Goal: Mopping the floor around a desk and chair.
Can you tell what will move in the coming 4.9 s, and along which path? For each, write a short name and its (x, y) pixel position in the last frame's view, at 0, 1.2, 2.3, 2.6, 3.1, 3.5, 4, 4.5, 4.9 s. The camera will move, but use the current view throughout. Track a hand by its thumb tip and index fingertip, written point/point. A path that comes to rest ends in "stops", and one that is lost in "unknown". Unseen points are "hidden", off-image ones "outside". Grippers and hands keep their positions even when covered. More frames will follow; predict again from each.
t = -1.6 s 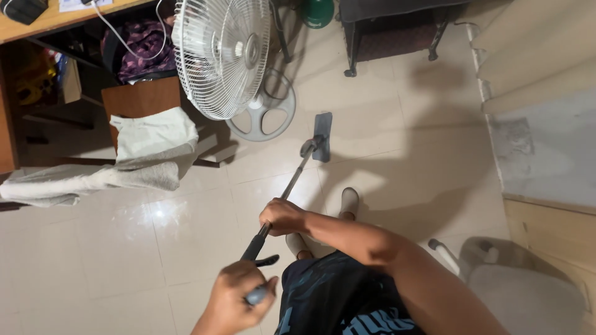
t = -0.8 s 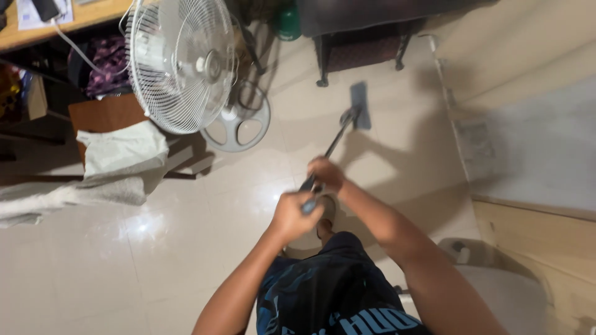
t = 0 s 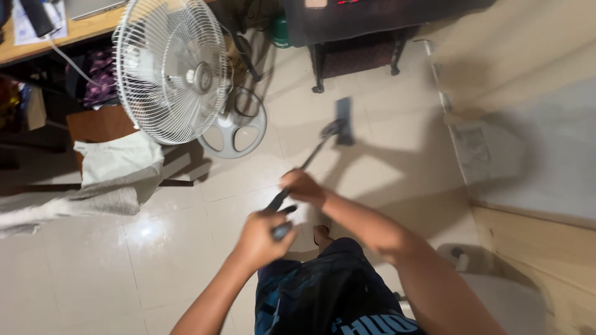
grey flat mop: (308, 161) (307, 156) (367, 157) (378, 181) (393, 163) (403, 149) (351, 138) (381, 125) (339, 169)
left hand: (293, 230)/(285, 232) (267, 206)/(260, 209) (348, 207)/(338, 209) (366, 246)/(356, 245) (380, 214)/(369, 214) (404, 203)/(394, 203) (371, 210)/(363, 208) (368, 179)/(352, 182) (325, 234)/(319, 233)
right hand: (282, 194)/(285, 190) (279, 182)/(287, 180) (340, 176)/(346, 174) (339, 204)/(350, 205) (352, 187)/(359, 186) (372, 167)/(376, 168) (329, 169)/(334, 168) (345, 152)/(351, 152) (298, 205)/(307, 199)

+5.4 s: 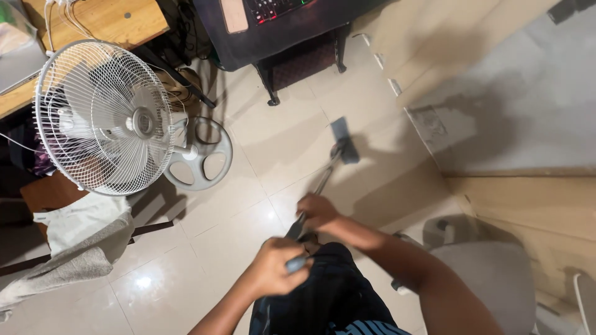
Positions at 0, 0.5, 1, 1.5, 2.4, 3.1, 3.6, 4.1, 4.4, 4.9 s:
grey flat mop: (319, 186) (300, 209) (191, 324) (260, 291) (316, 251) (362, 222) (369, 214) (244, 312) (216, 332) (334, 241)
left hand: (308, 265)/(292, 266) (278, 282)/(273, 282) outside outside outside (347, 299)/(337, 298) (356, 265)/(347, 265) outside outside (295, 309)/(286, 310)
right hand: (297, 223)/(304, 218) (285, 234)/(289, 226) outside (237, 330)/(253, 315) (296, 274)/(300, 274) (336, 237)/(339, 236) (335, 227)/(345, 227) outside/(226, 322) outside (312, 254)/(313, 251)

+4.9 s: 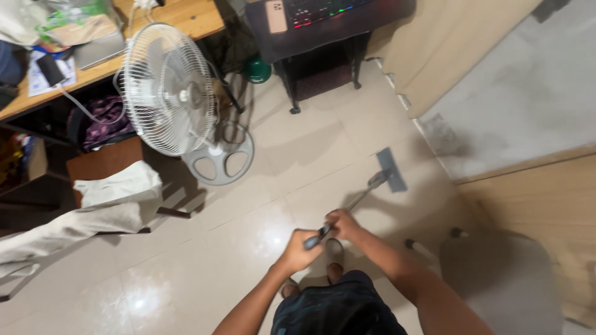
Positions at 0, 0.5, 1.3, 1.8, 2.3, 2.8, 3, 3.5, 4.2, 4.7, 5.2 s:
grey flat mop: (355, 203) (390, 190) (211, 266) (269, 240) (293, 224) (313, 219) (304, 219) (252, 251) (275, 242) (312, 244) (373, 204)
left hand: (321, 247)/(312, 248) (387, 239)/(377, 238) (159, 332)/outside (233, 309)/(223, 309) (244, 281)/(245, 240) (257, 284)/(274, 256) (243, 281)/(261, 254) (173, 327)/(189, 293) (207, 314)/(217, 290) (249, 312)/(269, 282) (326, 242)/(339, 229)
right hand: (330, 229)/(331, 224) (365, 222)/(363, 215) (181, 289)/(198, 288) (252, 266)/(253, 261) (275, 222)/(284, 222) (283, 240)/(295, 242) (274, 238)/(282, 239) (215, 273)/(233, 275) (249, 267)/(249, 272) (285, 261)/(292, 266) (340, 224)/(345, 223)

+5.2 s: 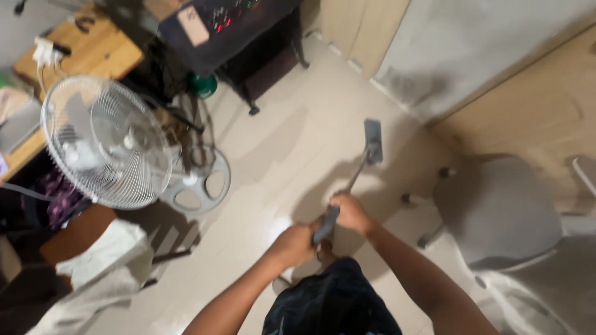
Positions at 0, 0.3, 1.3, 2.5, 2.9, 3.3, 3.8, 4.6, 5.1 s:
grey flat mop: (352, 184) (376, 161) (270, 201) (184, 269) (257, 207) (293, 175) (293, 163) (220, 207) (259, 193)
left hand: (318, 240)/(326, 222) (347, 215)/(350, 200) (219, 286)/(227, 252) outside (215, 284)/(219, 264) (255, 241)/(259, 225) (246, 226)/(256, 207) (152, 285)/(161, 258) (195, 269)/(210, 239)
right hand: (329, 213)/(334, 210) (354, 184)/(360, 183) (261, 234)/(259, 235) (173, 300)/(177, 298) (251, 232)/(248, 229) (279, 202)/(283, 200) (280, 193)/(278, 191) (195, 244)/(210, 237) (246, 224)/(244, 221)

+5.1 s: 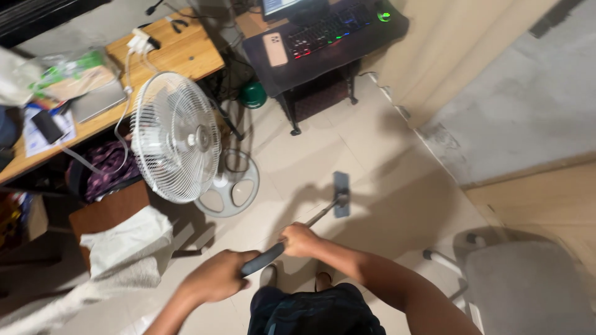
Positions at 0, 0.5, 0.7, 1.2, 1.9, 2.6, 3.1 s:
grey flat mop: (310, 222) (313, 222) (270, 246) (324, 297) outside outside outside
left hand: (247, 287)/(264, 260) (247, 265)/(262, 245) (166, 278)/(195, 260) (235, 315)/(255, 302) outside outside outside
right hand: (284, 248)/(281, 244) (293, 236)/(296, 229) (236, 251)/(239, 248) (292, 290)/(295, 288) outside outside outside

